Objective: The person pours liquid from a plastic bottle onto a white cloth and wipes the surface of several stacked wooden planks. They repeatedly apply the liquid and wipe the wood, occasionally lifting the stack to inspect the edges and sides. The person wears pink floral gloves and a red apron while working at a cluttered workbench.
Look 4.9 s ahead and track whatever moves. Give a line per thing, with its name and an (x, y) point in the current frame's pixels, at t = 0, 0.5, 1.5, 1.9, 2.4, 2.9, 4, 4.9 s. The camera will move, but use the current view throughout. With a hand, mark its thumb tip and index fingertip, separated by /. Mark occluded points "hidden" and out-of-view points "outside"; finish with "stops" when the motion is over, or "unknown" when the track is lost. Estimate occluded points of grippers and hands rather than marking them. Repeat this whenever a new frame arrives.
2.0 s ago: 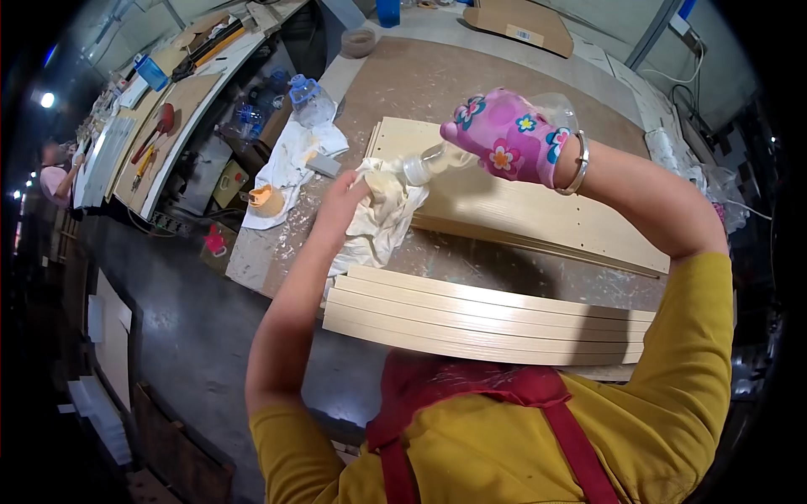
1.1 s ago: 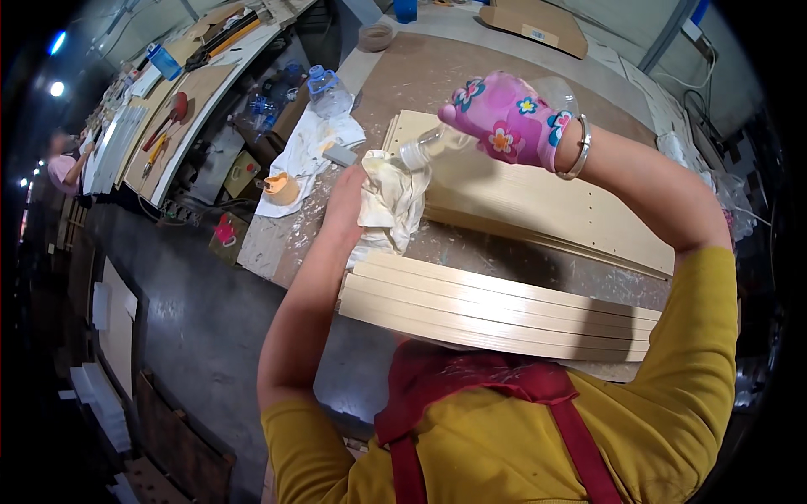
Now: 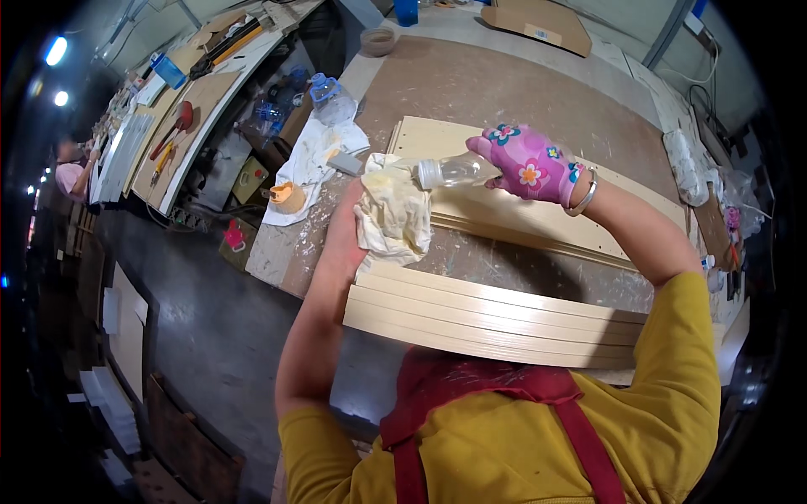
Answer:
clear plastic bottle with white cap: (482, 168) (509, 149) (531, 159) stops
stained white cloth: (395, 212) (389, 194) (351, 282) (361, 263) (350, 283) (354, 266) (354, 280) (343, 298)
stack of light wooden planks: (494, 319) (494, 319) (410, 299) (463, 310) (452, 316) (450, 314) (446, 307) (401, 315)
left hand: (364, 182)/(386, 172) (346, 172)/(367, 160) (377, 279)/(369, 257) (396, 284)/(391, 261) (376, 283)/(376, 282) (388, 284)/(388, 274) (397, 311)/(386, 298) (401, 346)/(393, 281)
right hand: (492, 183)/(479, 148) (503, 167)/(502, 123) (476, 342)/(442, 288) (496, 363)/(473, 313) (485, 370)/(466, 320) (482, 365)/(461, 316) (482, 364)/(454, 308) (470, 364)/(444, 302)

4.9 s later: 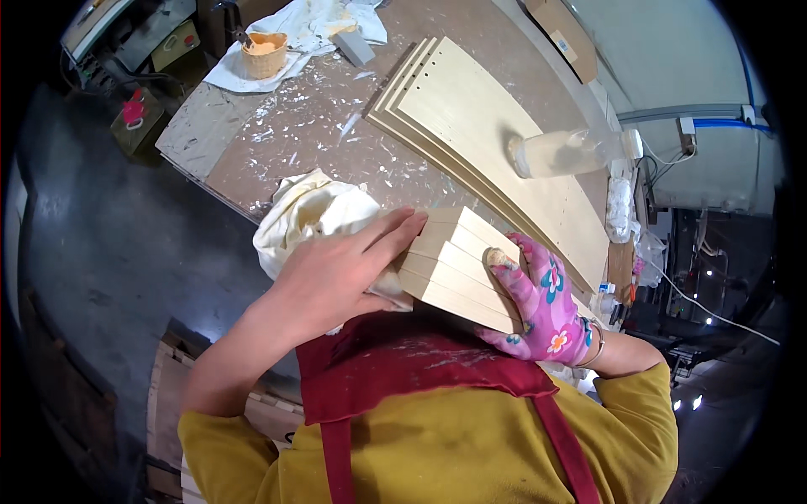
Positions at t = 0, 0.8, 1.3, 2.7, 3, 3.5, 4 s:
stained white cloth: (322, 220) (318, 208) (314, 211) (340, 195) (345, 193) (304, 212) (336, 195)
stack of light wooden planks: (473, 273) (467, 287) (466, 279) (495, 280) (510, 276) (485, 278) (490, 282)
left hand: (394, 301)/(417, 218) (372, 302)/(387, 241) (375, 293)/(393, 235) (410, 243)/(388, 230) (418, 259)/(401, 254) (373, 233)/(364, 216) (394, 216)/(393, 199)
right hand: (482, 334)/(485, 262) (494, 351)/(506, 282) (498, 344)/(510, 275) (501, 341)/(510, 287) stops

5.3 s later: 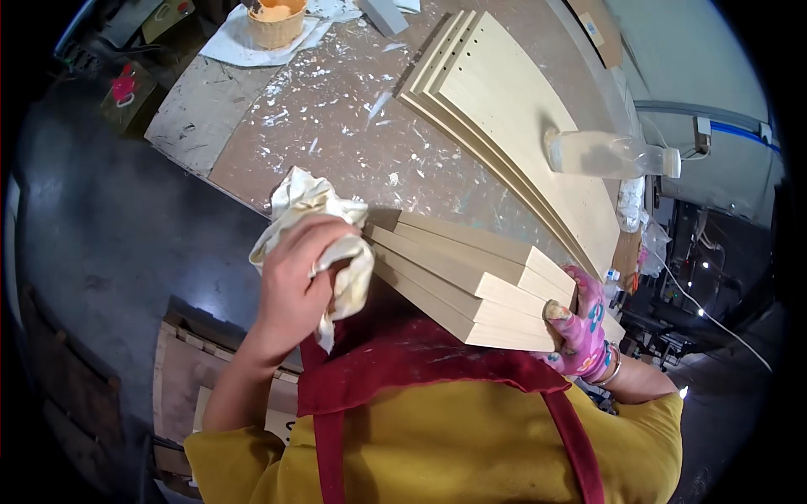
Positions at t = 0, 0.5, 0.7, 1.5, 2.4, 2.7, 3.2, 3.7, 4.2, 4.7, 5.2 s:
stained white cloth: (322, 227) (337, 228) (339, 223) (350, 254) (296, 226) (304, 235) (328, 234) (332, 218) (393, 313) (399, 317) (432, 326)
stack of light wooden planks: (507, 300) (511, 299) (510, 295) (505, 292) (502, 273) (513, 275) (511, 275) (510, 276) (523, 280) stops
left hand: (327, 258)/(351, 230) (387, 260)/(414, 242) (389, 274)/(422, 252) (372, 247)/(373, 212) (375, 221)/(365, 207) (404, 222)/(388, 219) (327, 209)/(338, 194) (330, 233)/(318, 213) (416, 264)/(427, 244) (433, 284)/(423, 274) (437, 279)/(418, 276)
right hand: (524, 355)/(538, 308) (525, 354)/(537, 301) (526, 356)/(535, 303) (522, 350)/(535, 299) (527, 339)/(546, 289) (528, 339)/(546, 287) (528, 341)/(545, 292) (525, 340)/(543, 292) (528, 334)/(551, 292) (525, 337)/(543, 291) (520, 345)/(536, 300)

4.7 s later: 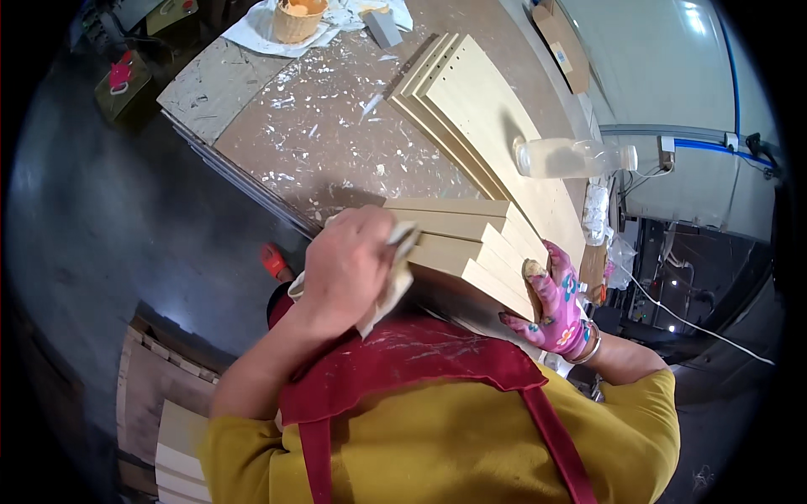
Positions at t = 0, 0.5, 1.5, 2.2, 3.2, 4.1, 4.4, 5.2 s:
stained white cloth: (391, 277) (422, 286) (426, 288) (370, 327) (341, 300) (368, 315) (394, 277) (266, 250)
left hand: (422, 245)/(414, 234) (427, 239)/(408, 237) (435, 252)/(414, 247) (421, 279)/(415, 274) (400, 244)/(404, 250) (411, 255)/(395, 249) (409, 211)/(399, 204) (320, 306)/(250, 217)

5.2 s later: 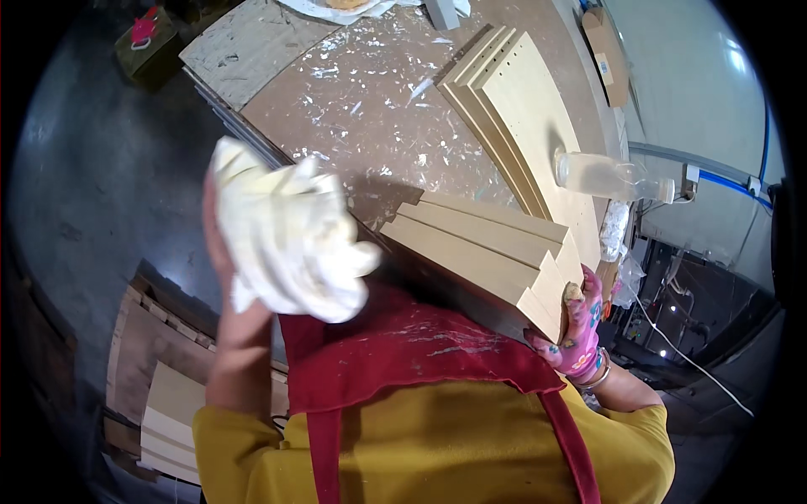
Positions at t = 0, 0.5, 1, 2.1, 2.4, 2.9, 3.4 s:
stained white cloth: (293, 237) (423, 223) (484, 236) (559, 167) stops
stack of light wooden planks: (517, 267) (526, 281) (538, 303) (553, 320) (516, 292) (548, 327) (517, 343)
left hand: (354, 312)/(279, 200) (427, 170)/(436, 159) (515, 198)/(524, 202) (490, 152)/(492, 152) (544, 191)/(517, 186) (539, 189)/(501, 190) (486, 185)/(442, 194)
right hand: (531, 332)/(565, 284) (524, 344)/(546, 290) (524, 346)/(538, 290) (544, 350)/(591, 313) (555, 359)/(590, 330) (591, 341)/(581, 336) (556, 338)/(546, 337)

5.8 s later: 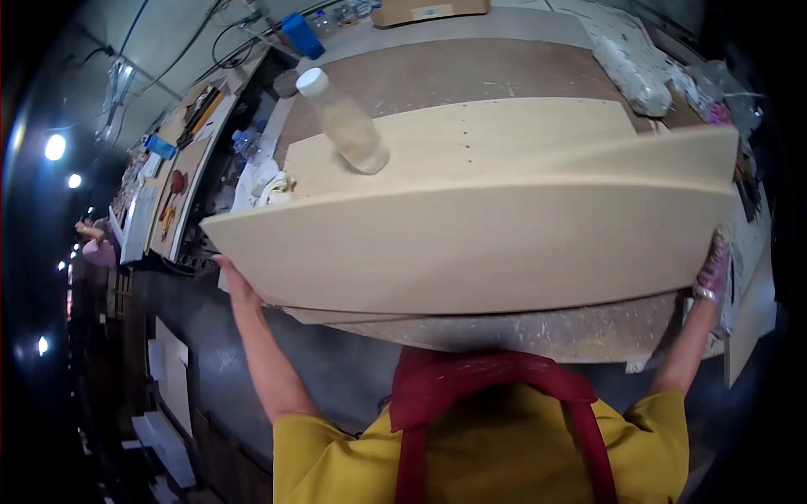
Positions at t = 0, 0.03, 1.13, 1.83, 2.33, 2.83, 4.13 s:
stack of light wooden planks: (479, 239) (481, 243) (454, 316) (449, 291) (370, 276) (368, 275) (491, 283)
left hand: (215, 254)/(233, 238) (216, 257)/(235, 240) (243, 286)/(256, 276) (228, 256)/(266, 233) (248, 248)/(276, 229) (245, 255)/(249, 266) (241, 274)/(246, 258)
right hand: (719, 236)/(711, 223) (719, 239)/(711, 227) (737, 272)/(729, 262) (749, 274)/(738, 259) (493, 349)/(511, 237) (400, 320)/(383, 236) (375, 313)/(367, 235)

